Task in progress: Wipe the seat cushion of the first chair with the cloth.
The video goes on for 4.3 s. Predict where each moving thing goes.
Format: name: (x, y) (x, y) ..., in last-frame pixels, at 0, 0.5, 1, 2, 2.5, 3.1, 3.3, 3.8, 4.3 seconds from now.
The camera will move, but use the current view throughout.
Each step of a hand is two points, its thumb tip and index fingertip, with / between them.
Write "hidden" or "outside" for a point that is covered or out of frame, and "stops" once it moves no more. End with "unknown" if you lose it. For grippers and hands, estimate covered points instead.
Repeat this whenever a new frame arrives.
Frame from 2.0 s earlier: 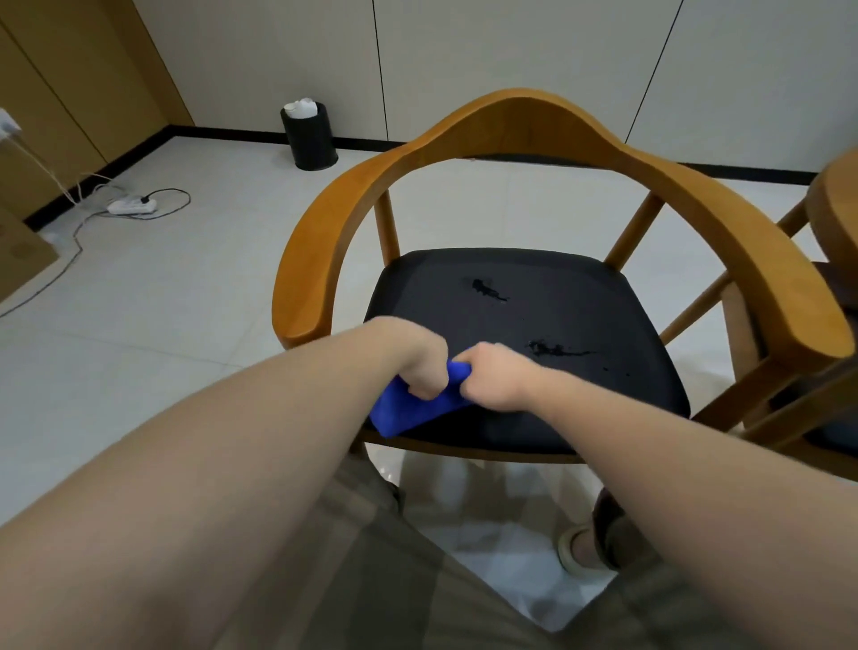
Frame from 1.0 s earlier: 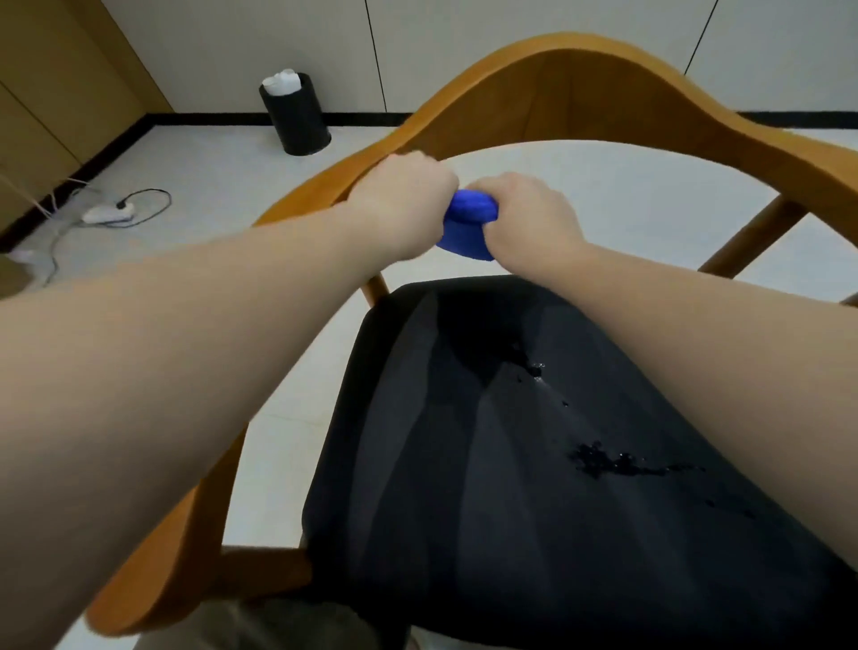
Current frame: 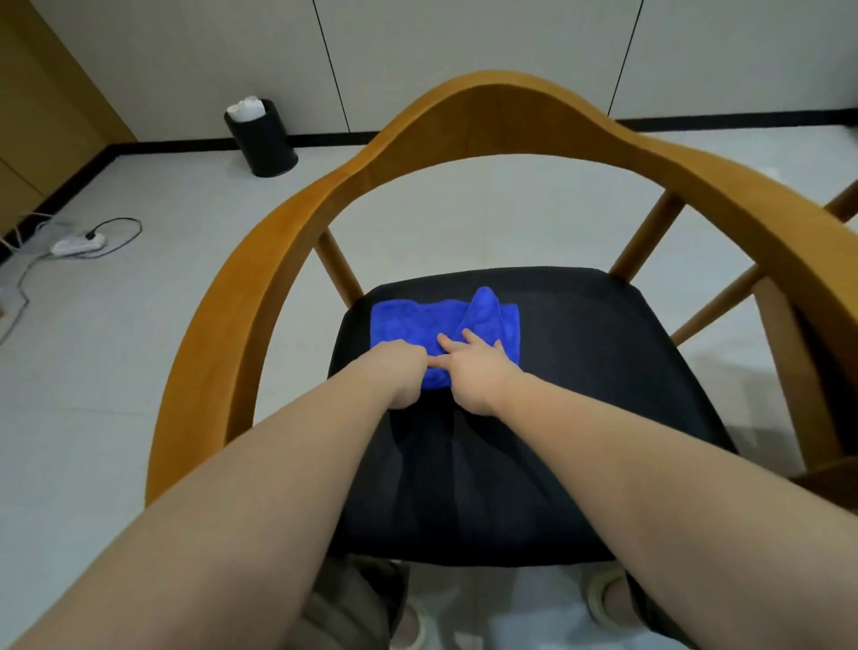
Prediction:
blue cloth: (445, 332) (445, 396) (449, 476) (496, 594) (508, 284) (488, 272) (489, 279) (498, 324) (505, 377)
left hand: (410, 376)/(413, 375) (407, 450)/(411, 442) (409, 550)/(412, 526) (455, 597)/(481, 565) (472, 255)/(478, 250) (455, 303)/(461, 287) (456, 323)/(472, 292) (466, 377)/(477, 349) (475, 437)/(503, 403)
right hand: (463, 380)/(422, 353) (470, 448)/(422, 421) (481, 537)/(422, 506) (557, 557)/(537, 581) (539, 267)/(520, 270) (510, 306)/(481, 279) (512, 317)/(474, 290) (525, 369)/(485, 341) (537, 425)/(490, 394)

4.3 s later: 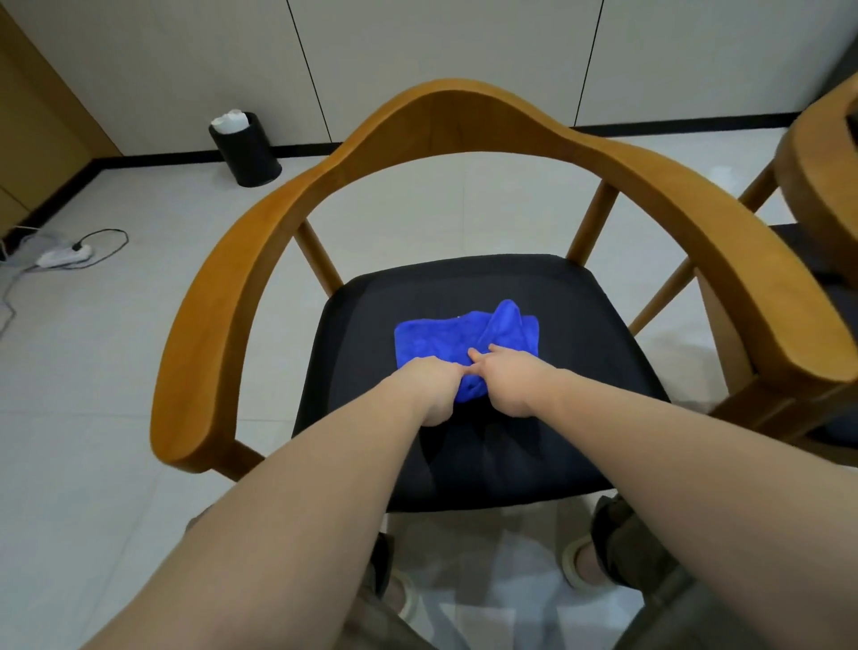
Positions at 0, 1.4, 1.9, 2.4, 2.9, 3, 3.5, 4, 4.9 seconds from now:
blue cloth: (466, 343) (493, 473) (506, 529) (513, 334) (485, 202) (491, 204) (502, 263) (517, 307) (540, 394)
left hand: (440, 394)/(466, 367) (457, 543)/(469, 543) (460, 540)/(468, 520) (493, 328)/(497, 312) (468, 189)/(478, 189) (466, 190)/(478, 192) (476, 291)/(484, 298) (497, 337)/(498, 340) (517, 447)/(523, 438)
right hand: (495, 384)/(456, 360) (538, 532)/(513, 509) (556, 520)/(545, 523) (562, 299)/(532, 305) (518, 187)/(499, 190) (517, 195)/(496, 191) (529, 293)/(499, 281) (547, 342)/(516, 324) (582, 439)/(546, 412)

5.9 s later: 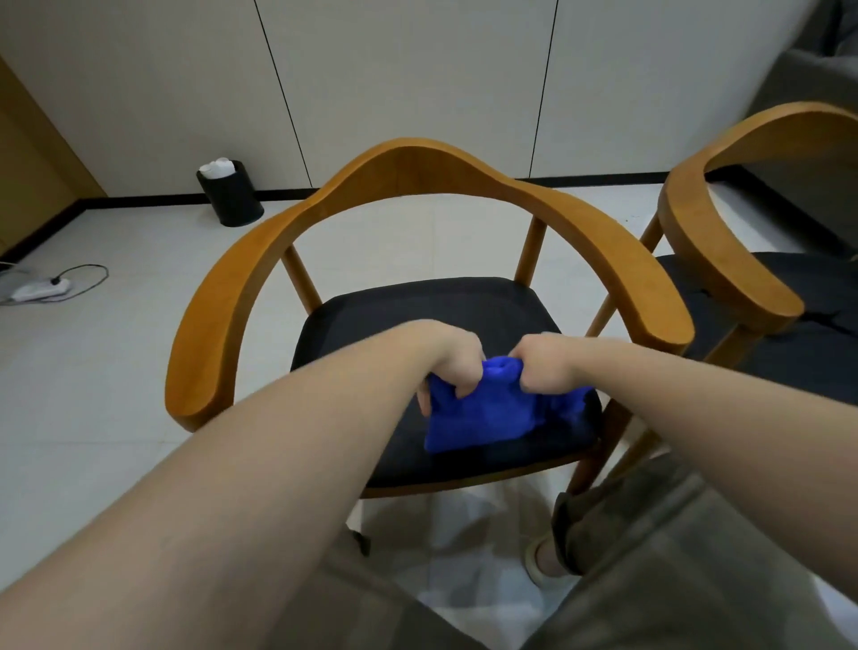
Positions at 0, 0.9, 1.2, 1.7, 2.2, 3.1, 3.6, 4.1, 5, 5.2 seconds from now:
blue cloth: (496, 403) (493, 275) (496, 287) (509, 322) (523, 367) (543, 450) (510, 323) (477, 234) (549, 328) (556, 343)
left hand: (456, 392)/(481, 386) (479, 308)/(484, 296) (482, 313)/(489, 307) (488, 353)/(494, 352) (498, 400)/(512, 398) (503, 470)/(512, 473) (496, 294)/(504, 295) (470, 216)/(476, 217) (515, 339)/(538, 334) (516, 358)/(542, 352)
right hand: (529, 382)/(514, 394) (511, 292)/(495, 275) (520, 319)/(501, 289) (535, 367)/(514, 329) (558, 422)/(526, 375) (581, 483)/(564, 477) (537, 282)/(519, 290) (502, 226)/(489, 223) (558, 368)/(570, 333) (563, 390)/(574, 351)

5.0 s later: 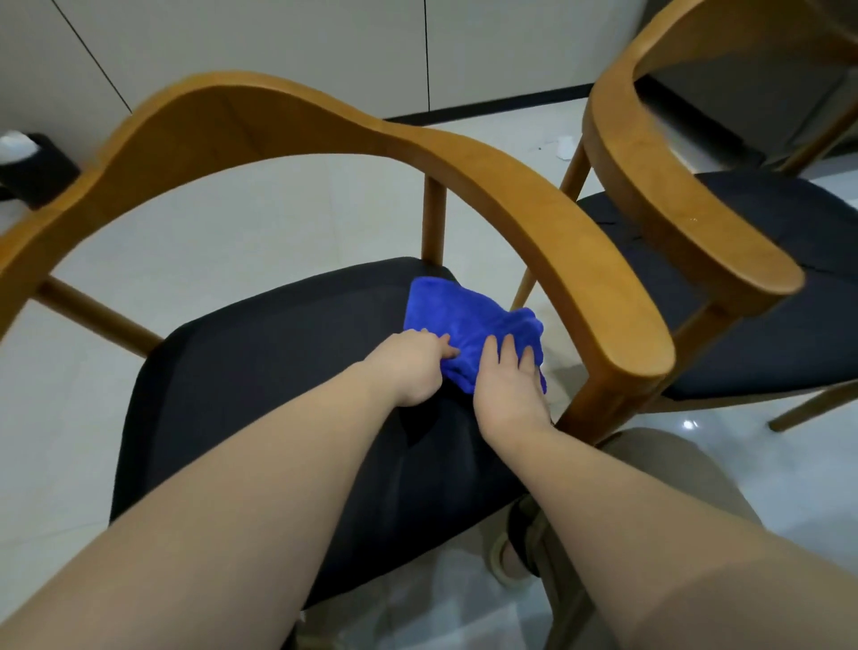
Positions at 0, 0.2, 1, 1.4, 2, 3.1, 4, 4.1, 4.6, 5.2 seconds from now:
blue cloth: (472, 330) (483, 352) (478, 436) (453, 463) (362, 199) (453, 284) (325, 276) (305, 281) (206, 320) (213, 323)
left hand: (429, 358)/(459, 340) (434, 389)/(468, 366) (407, 495)/(450, 466) (368, 495)/(383, 504) (350, 198)/(373, 188) (448, 314)/(474, 290) (293, 319)/(306, 276) (276, 326)/(284, 281) (179, 382)/(173, 331) (215, 381)/(195, 340)
right hand: (492, 380)/(499, 330) (502, 412)/(508, 355) (490, 512)/(495, 443) (461, 494)/(450, 490) (387, 190)/(368, 168) (481, 333)/(491, 304) (341, 311)/(333, 267) (322, 317)/(312, 272) (222, 360)/(195, 316) (227, 359)/(215, 329)

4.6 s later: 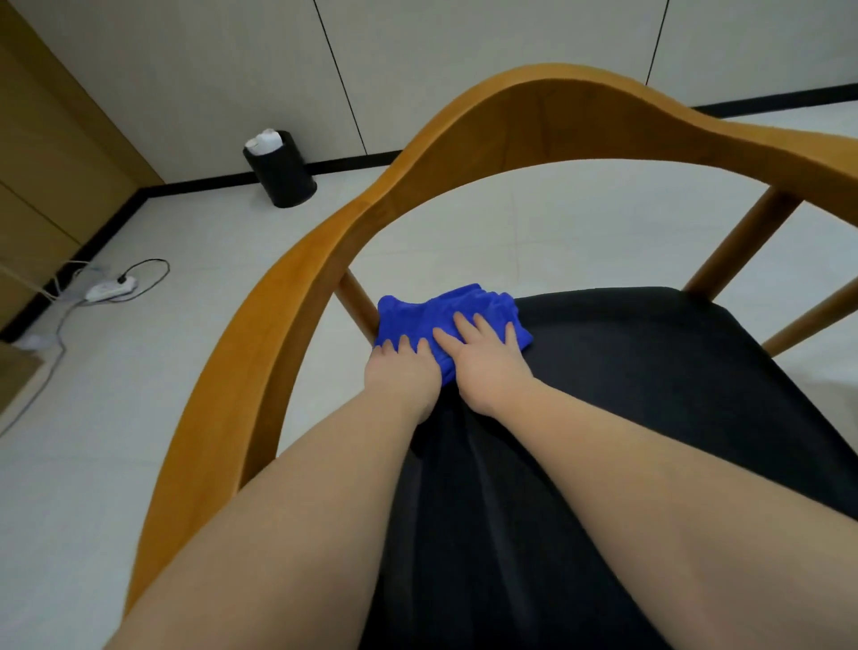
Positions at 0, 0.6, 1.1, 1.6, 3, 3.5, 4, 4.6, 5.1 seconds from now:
blue cloth: (449, 327) (456, 332) (583, 329) (745, 338) (435, 389) (404, 421) (610, 412) (832, 450) (775, 480)
left hand: (418, 386)/(415, 332) (451, 394)/(435, 345) (583, 391)/(561, 337) (729, 384)/(732, 336) (415, 476)/(410, 408) (395, 520)/(382, 439) (612, 508)/(591, 424) (817, 528)/(811, 459) (700, 556)/(719, 480)
right hand: (457, 372)/(438, 321) (467, 374)/(455, 337) (602, 376)/(586, 334) (749, 389)/(760, 346) (448, 448)/(432, 401) (428, 480)/(404, 428) (649, 483)/(620, 417) (831, 539)/(855, 459) (754, 571)/(763, 475)

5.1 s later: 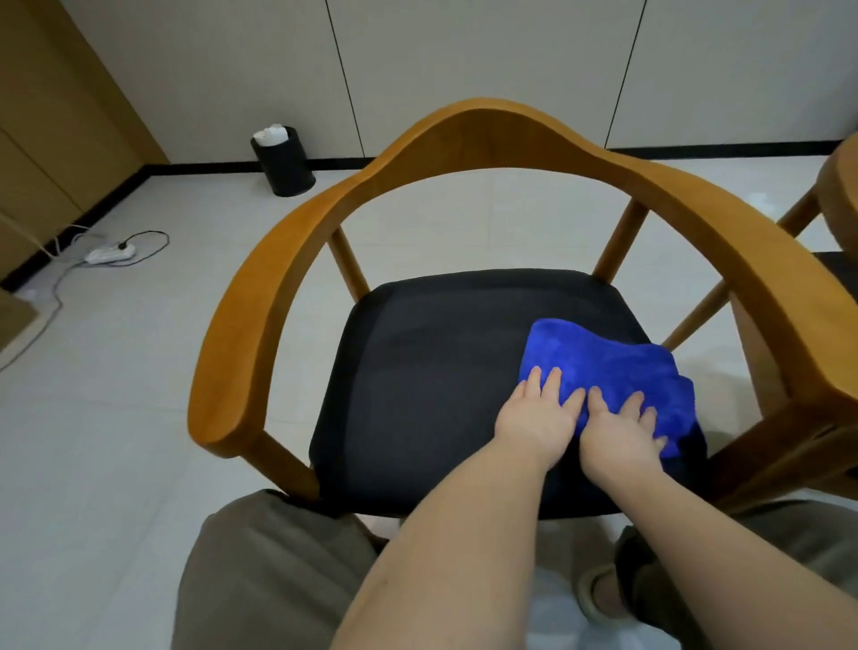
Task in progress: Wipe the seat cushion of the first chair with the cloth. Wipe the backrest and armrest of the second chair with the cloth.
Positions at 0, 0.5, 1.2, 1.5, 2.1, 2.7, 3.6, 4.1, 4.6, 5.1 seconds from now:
blue cloth: (606, 379) (435, 385) (358, 399) (417, 410) (641, 446) (523, 469) (381, 465) (640, 453) (608, 426) (490, 271)
left hand: (555, 426)/(575, 382) (403, 454)/(410, 397) (355, 477)/(342, 418) (411, 472)/(405, 422) (621, 506)/(623, 453) (460, 523)/(487, 474) (369, 463)/(368, 426) (335, 410)/(352, 361) (351, 359)/(368, 316) (439, 224)/(445, 171)
right hand: (588, 438)/(603, 381) (434, 436)/(432, 386) (359, 448)/(358, 413) (432, 463)/(426, 417) (650, 518)/(660, 448) (483, 532)/(513, 476) (431, 457)/(438, 440) (664, 412)/(659, 386) (620, 367)/(621, 357) (516, 210)/(509, 201)

